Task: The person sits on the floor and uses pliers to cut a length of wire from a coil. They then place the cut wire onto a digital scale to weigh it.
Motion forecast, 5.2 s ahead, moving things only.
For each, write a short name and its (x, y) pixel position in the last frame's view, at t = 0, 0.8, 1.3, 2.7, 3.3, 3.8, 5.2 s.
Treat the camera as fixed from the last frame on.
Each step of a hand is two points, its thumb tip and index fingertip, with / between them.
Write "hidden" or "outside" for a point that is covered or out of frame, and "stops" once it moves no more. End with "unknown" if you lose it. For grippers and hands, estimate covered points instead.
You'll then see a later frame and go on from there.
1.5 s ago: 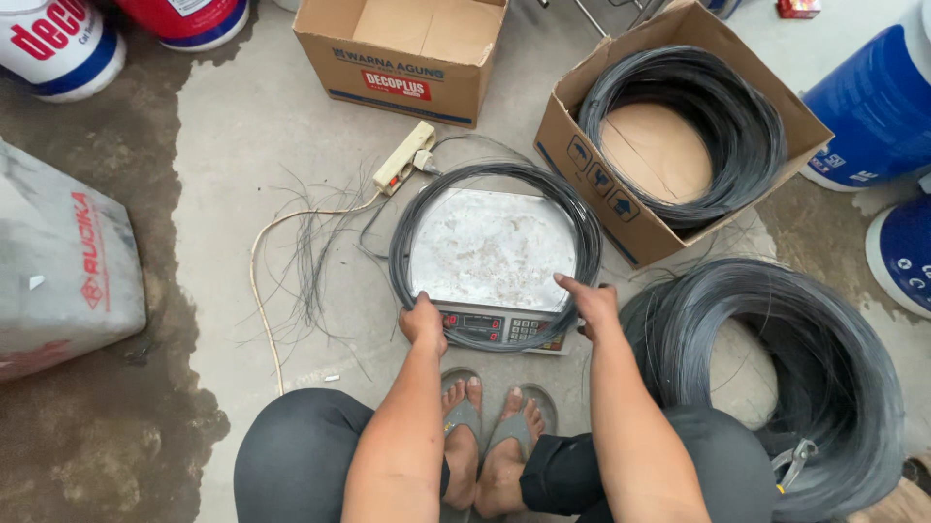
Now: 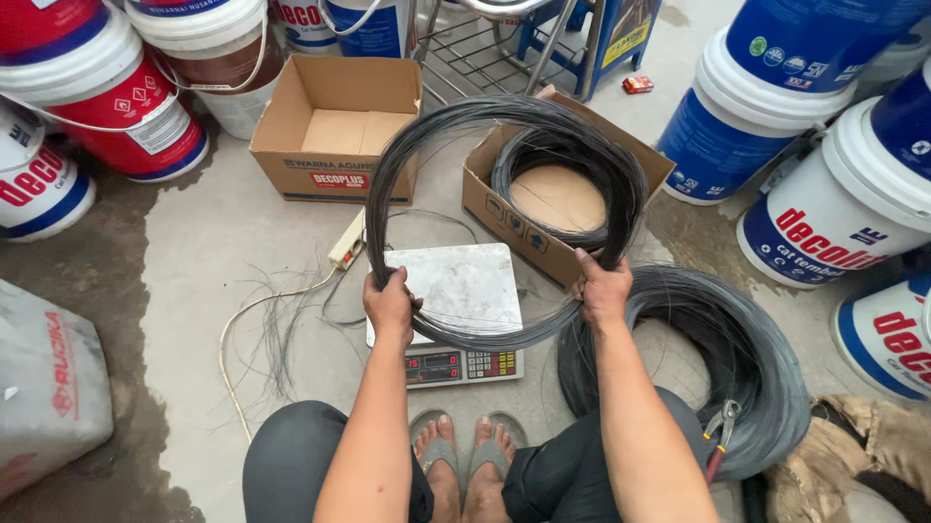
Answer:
small coil of black wire: (505, 222) (448, 268) (436, 263) (423, 276) (415, 273) (406, 285) (434, 282)
left hand: (402, 270)/(397, 273) (425, 314)/(411, 339) (396, 256)/(302, 229) (421, 215)/(395, 251) (433, 225)/(411, 239) (430, 238)/(413, 244) (437, 250)/(428, 246)
right hand: (577, 249)/(592, 255) (522, 242)/(532, 251) (489, 244)/(503, 248) (476, 227)/(478, 225) (497, 227)/(487, 212) (461, 230)/(462, 226) (431, 274)/(426, 278)

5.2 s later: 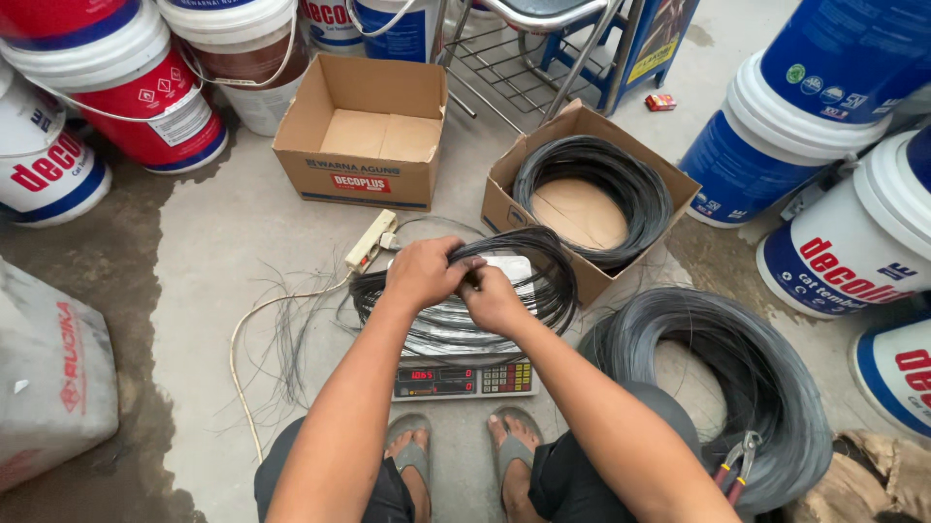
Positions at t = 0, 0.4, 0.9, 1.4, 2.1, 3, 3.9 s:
small coil of black wire: (465, 293) (458, 295) (453, 311) (465, 310) (468, 292) (468, 307) (465, 293)
left hand: (474, 261)/(463, 257) (468, 250)/(447, 251) (491, 281)/(467, 263) (505, 284)/(478, 272) (478, 262)/(463, 263) (498, 285)/(486, 254) (480, 256)/(481, 238)
right hand: (461, 284)/(454, 287) (476, 282)/(478, 287) (478, 255)/(485, 263) (490, 239)/(488, 237) (462, 298)/(461, 283) (484, 256)/(480, 241) (468, 282)/(470, 284)

